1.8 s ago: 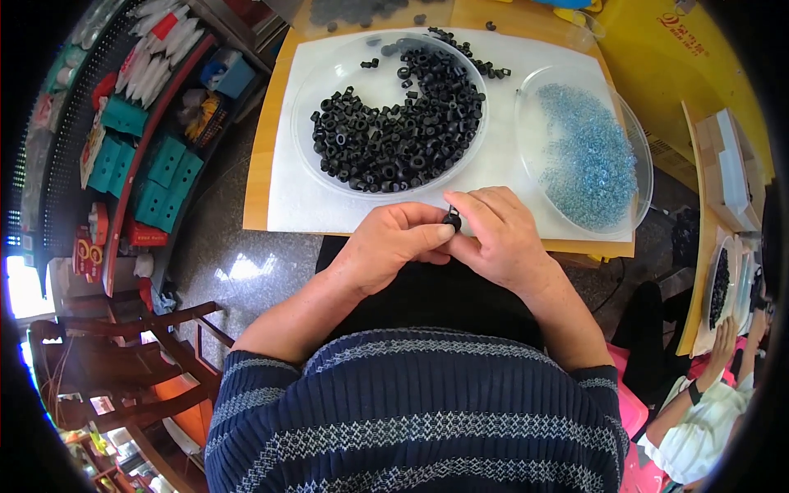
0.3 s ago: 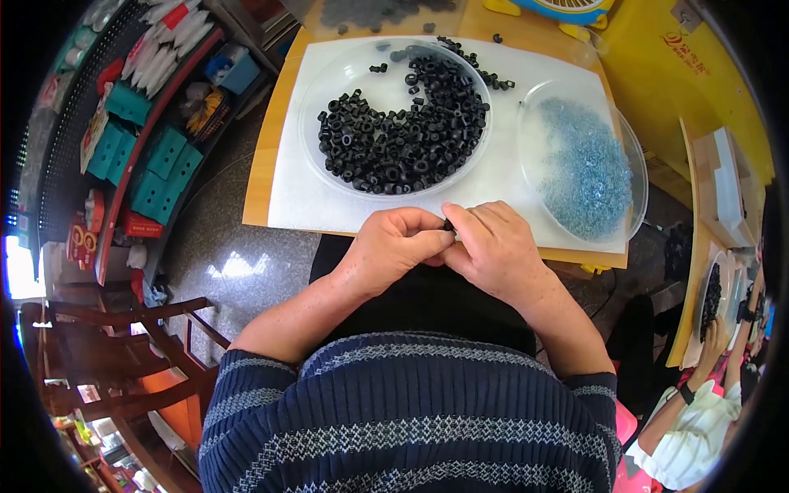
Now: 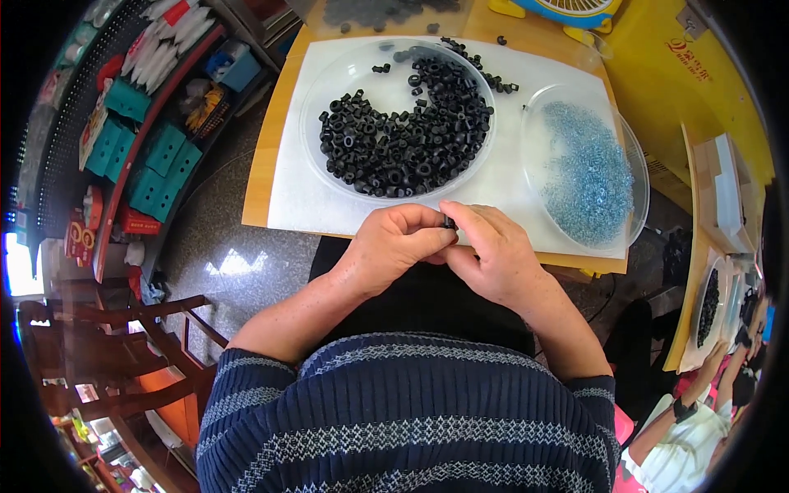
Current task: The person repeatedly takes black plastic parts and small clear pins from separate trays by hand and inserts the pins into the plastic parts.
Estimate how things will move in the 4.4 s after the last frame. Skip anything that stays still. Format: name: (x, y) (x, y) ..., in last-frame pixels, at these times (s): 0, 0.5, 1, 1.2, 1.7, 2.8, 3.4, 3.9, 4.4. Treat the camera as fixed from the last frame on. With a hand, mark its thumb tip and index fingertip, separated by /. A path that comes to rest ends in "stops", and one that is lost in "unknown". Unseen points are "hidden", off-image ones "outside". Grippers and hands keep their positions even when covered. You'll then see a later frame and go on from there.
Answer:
black plastic part: (450, 223) (450, 229) (451, 233) (452, 234) (457, 233) (456, 241) (457, 241) (457, 239) (463, 243)
left hand: (452, 228)/(456, 226) (451, 235)/(456, 226) (452, 237)/(455, 230) (453, 240)/(455, 232) (459, 236)/(462, 234) (456, 245)/(462, 235) (453, 243)/(459, 236) (454, 235)/(457, 233) (458, 232)/(467, 228)
right hand: (452, 240)/(454, 204) (470, 220)/(462, 209) (473, 226)/(464, 213) (473, 226)/(467, 216) (470, 250)/(467, 214) (477, 235)/(471, 229) (475, 233)/(470, 227) (473, 239)/(466, 227) (462, 249)/(463, 212)

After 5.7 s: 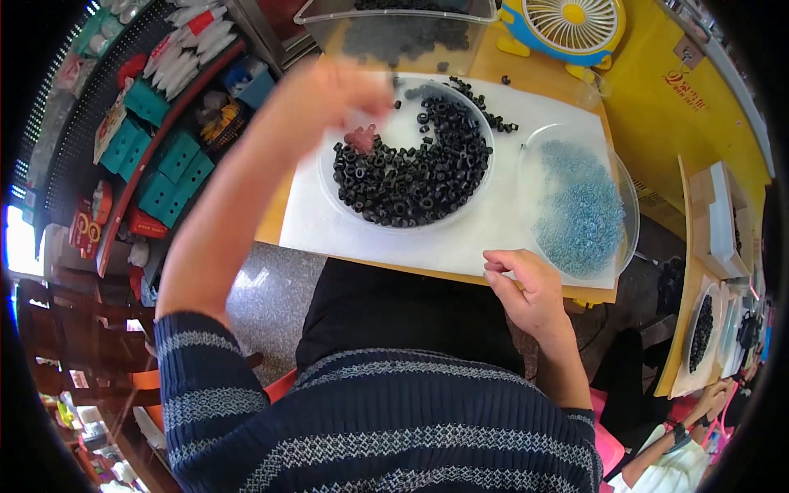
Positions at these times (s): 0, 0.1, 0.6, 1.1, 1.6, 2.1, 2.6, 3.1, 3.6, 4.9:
black plastic part: hidden hidden hidden (398, 167) (429, 187) (442, 214) (437, 219) (437, 234) hidden (426, 239)
left hand: (389, 96)/(385, 109) outside (370, 176)/(373, 165) (389, 157)/(402, 150) (415, 175)/(432, 169) (430, 197)/(446, 197) (430, 201)/(442, 203) (430, 213)/(443, 215) (358, 207)/(368, 197) (426, 236)/(437, 222)
right hand: (491, 274)/(495, 253) (497, 274)/(499, 255) (585, 236)/(586, 227) (550, 200)/(550, 199) (557, 195)/(555, 184) (475, 220)/(475, 207) (458, 225)/(460, 213) (454, 229)/(460, 208) (423, 150)/(414, 142) (454, 235)/(448, 230)

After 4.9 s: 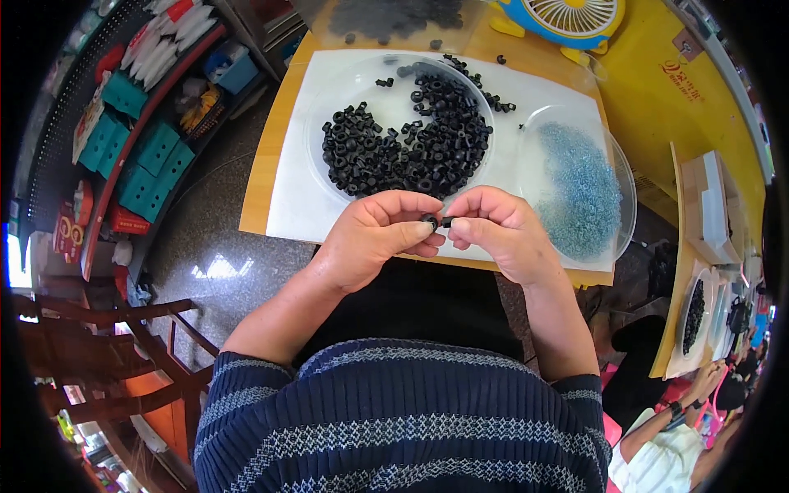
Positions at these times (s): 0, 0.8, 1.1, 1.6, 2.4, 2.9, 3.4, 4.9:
black plastic part: (429, 223) (435, 227) (438, 228) (441, 226) (459, 221) (459, 230) (455, 236) hidden
small black plastic insert: (448, 222) (452, 227) (452, 222) (450, 221) (464, 213) (458, 221) (459, 226) hidden
right hand: (461, 219)/(453, 213) (467, 219)/(460, 214) (468, 215)/(462, 213) (462, 220)/(457, 214) (463, 225)/(473, 200) (459, 239)/(467, 205) (460, 241)/(466, 210) (545, 228)/(550, 209)

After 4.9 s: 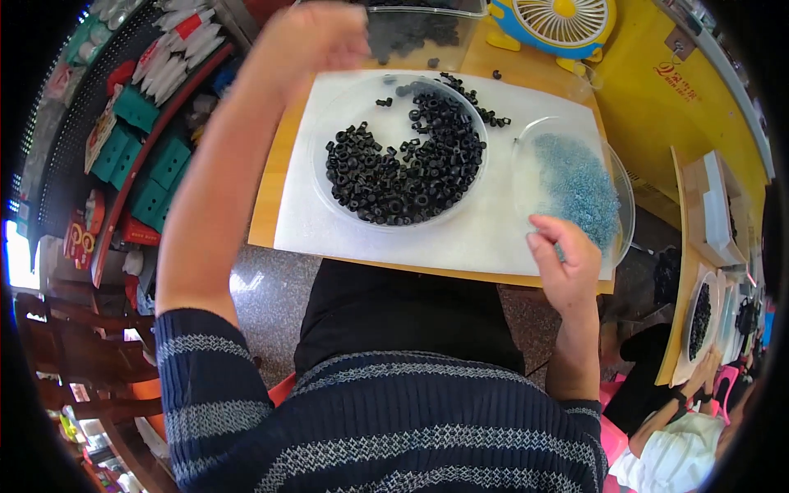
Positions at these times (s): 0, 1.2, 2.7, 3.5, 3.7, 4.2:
black plastic part: hidden (424, 184) (439, 220) (439, 231) hidden hidden
left hand: (362, 31)/(367, 38) (416, 179)/(428, 168) (432, 208)/(442, 201) (430, 214)/(437, 209) (413, 222)/(420, 214) (347, 210)/(355, 202)
right hand: (533, 236)/(538, 218) (546, 189)/(540, 179) (476, 219)/(473, 205) (454, 225)/(452, 206) (452, 209)/(448, 191) (404, 149)/(403, 148)

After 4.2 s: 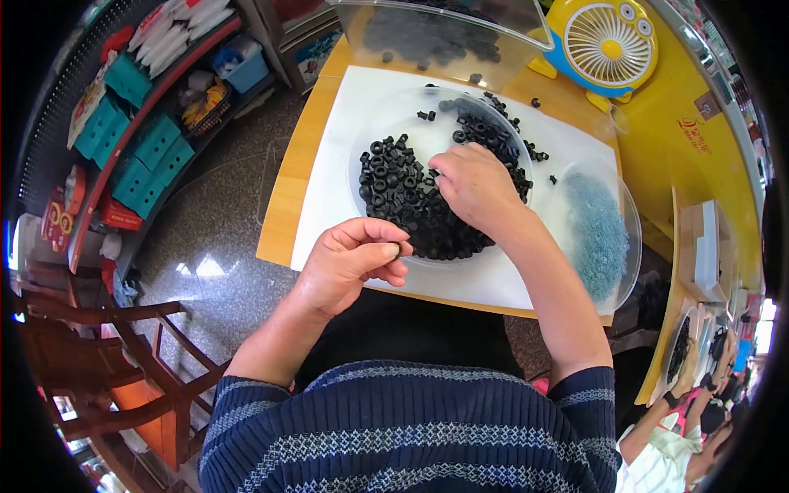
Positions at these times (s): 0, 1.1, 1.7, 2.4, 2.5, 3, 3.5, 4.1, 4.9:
black plastic part: hidden (481, 289) (480, 298) (481, 293) (482, 289) (501, 292) (497, 296) (491, 298) (489, 295)
small black plastic insert: hidden (490, 289) (489, 296) (490, 288) (492, 279) (506, 285) (499, 286) stops
left hand: (394, 242)/(402, 234) (477, 277)/(476, 268) (476, 281)/(479, 280) (478, 275)/(479, 277) (479, 273)/(481, 274) (496, 276)/(504, 278) (491, 281)/(492, 278) (494, 301)/(495, 275) (491, 299)/(489, 260)
right hand: (449, 173)/(447, 171) (502, 285)/(498, 277) (504, 288)/(496, 280) (500, 289)/(494, 276) (496, 294)/(495, 272) (499, 298)/(513, 270) (502, 300)/(510, 276) (511, 292)/(505, 282) (501, 300)/(503, 281)

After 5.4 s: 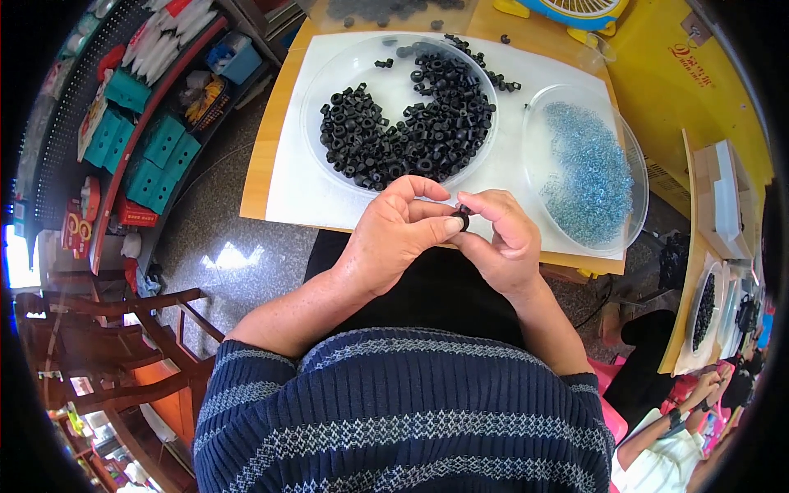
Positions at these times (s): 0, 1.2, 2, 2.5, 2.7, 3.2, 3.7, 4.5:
black plastic part: (461, 221) (453, 217) (452, 236) (458, 237) stops
small black plastic insert: (465, 211) hidden (459, 232) (461, 232) (461, 230) (464, 225) (468, 228) hidden
left hand: (456, 216)/(448, 190) (456, 218)/(455, 211) (456, 240)/(465, 232) (459, 241)/(467, 235) (457, 237)/(463, 231) (456, 226)/(463, 226) (459, 229)/(468, 230) (464, 236)/(472, 231)
right hand: (458, 232)/(465, 194) (448, 231)/(458, 192) (454, 243)/(458, 207) stops

